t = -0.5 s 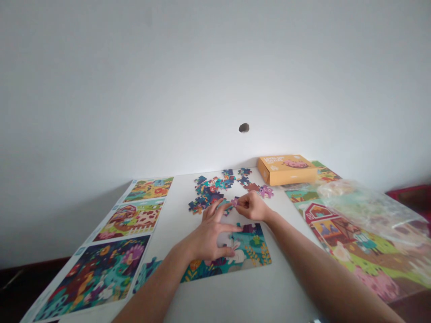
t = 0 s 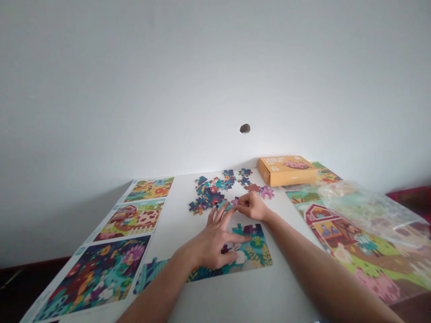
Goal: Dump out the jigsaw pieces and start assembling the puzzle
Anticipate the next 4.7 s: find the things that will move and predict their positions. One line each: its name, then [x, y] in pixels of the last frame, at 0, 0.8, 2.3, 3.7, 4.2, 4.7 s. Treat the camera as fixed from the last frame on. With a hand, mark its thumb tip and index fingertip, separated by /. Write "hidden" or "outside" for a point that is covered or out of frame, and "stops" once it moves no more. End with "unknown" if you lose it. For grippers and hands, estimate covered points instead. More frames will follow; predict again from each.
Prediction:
left hand: [234, 257]/[250, 237] [240, 265]/[245, 238] [234, 229]/[238, 221] [230, 226]/[238, 222] [230, 226]/[237, 215] [230, 231]/[221, 200]
right hand: [238, 207]/[249, 209] [239, 206]/[250, 207] outside outside unknown

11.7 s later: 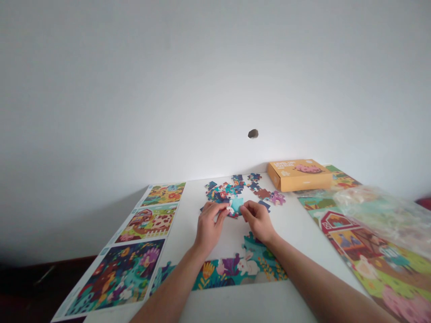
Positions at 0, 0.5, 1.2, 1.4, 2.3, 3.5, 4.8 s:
assembled jigsaw section with white rabbit: [221, 272] [221, 272] [221, 272] [221, 272] [221, 272] [221, 272] [231, 257]
light teal jigsaw piece: [235, 206] [235, 208] [236, 212] [235, 214] [238, 241] [237, 230] [236, 233]
left hand: [227, 211]/[230, 207] [225, 209]/[228, 207] [226, 210]/[231, 206] [227, 212]/[232, 203] [237, 227]/[239, 232] [232, 221]/[234, 226] [234, 220]/[236, 227]
right hand: [241, 207]/[245, 217] [239, 210]/[245, 220] [241, 206]/[245, 216] [240, 207]/[245, 219] [245, 233]/[252, 237] [244, 235]/[246, 230] [241, 224]/[242, 224]

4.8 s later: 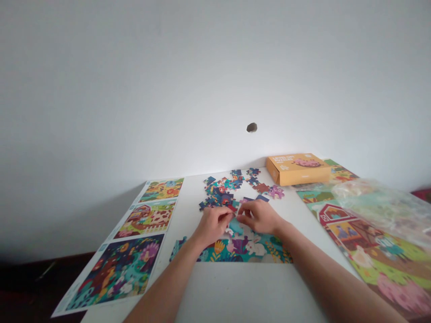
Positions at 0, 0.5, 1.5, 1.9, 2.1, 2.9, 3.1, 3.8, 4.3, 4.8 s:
light teal jigsaw piece: [234, 227] [234, 227] [235, 206] [234, 206] [233, 206] [231, 207] [232, 208] [231, 209] stops
left hand: [232, 215]/[234, 221] [229, 208]/[226, 222] [227, 211]/[229, 196] [215, 205]/[212, 193] [220, 209]/[218, 200] [225, 208]/[230, 205] [224, 211]/[230, 206] [224, 212]/[228, 204] [216, 207]/[220, 199] [228, 214]/[228, 205]
right hand: [240, 218]/[241, 218] [236, 220]/[239, 224] [242, 202]/[239, 205] [237, 218]/[233, 203] [239, 214]/[236, 203] [240, 214]/[234, 210] [244, 207]/[238, 205] [244, 208]/[239, 202] [239, 216]/[233, 210] [233, 189]/[230, 182]

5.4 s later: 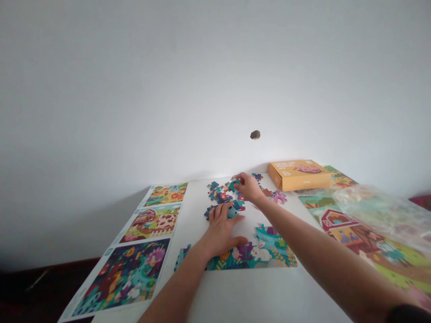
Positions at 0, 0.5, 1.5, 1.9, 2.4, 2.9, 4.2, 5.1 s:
teal jigsaw piece with white and red corner: [235, 185] [243, 218] [248, 234] [250, 236] [249, 238] [249, 232] [250, 237] [246, 231]
left hand: [246, 243]/[245, 218] [241, 228]/[243, 205] [242, 231]/[242, 229] [243, 232]/[242, 230] [246, 246]/[245, 227] [244, 256]/[245, 215] [245, 252]/[243, 215] [233, 213]/[236, 215]
right hand: [237, 187]/[235, 181] [243, 214]/[242, 199] [244, 227]/[238, 217] [249, 231]/[250, 227] [250, 233]/[251, 229] [247, 222]/[246, 223] [250, 231]/[241, 225] [246, 226]/[246, 226]

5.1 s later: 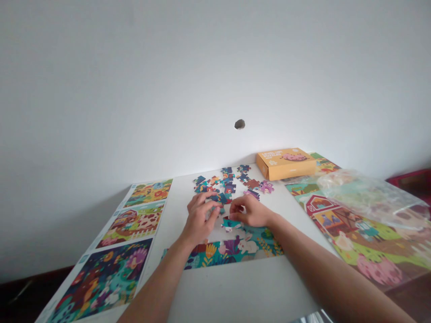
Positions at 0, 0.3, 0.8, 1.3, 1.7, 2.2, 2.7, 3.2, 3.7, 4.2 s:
teal jigsaw piece with white and red corner: [230, 224] [223, 233] [223, 233] [227, 223] [221, 232] [221, 232] [221, 233] [220, 230] [220, 228] [221, 225]
left hand: [218, 207]/[221, 209] [217, 206]/[218, 217] [215, 207]/[217, 219] [222, 218]/[221, 222] [216, 210]/[214, 218] [215, 212]/[214, 220] [222, 223]/[224, 219] [223, 241]/[228, 222] [225, 240]/[222, 221] [220, 219]/[221, 220]
right hand: [231, 219]/[232, 218] [224, 228]/[226, 227] [223, 227]/[225, 225] [225, 214]/[225, 210] [222, 227]/[219, 219] [220, 233]/[218, 221] [231, 228]/[226, 210] [233, 232]/[227, 204] [226, 229]/[225, 202] [215, 235]/[219, 197]

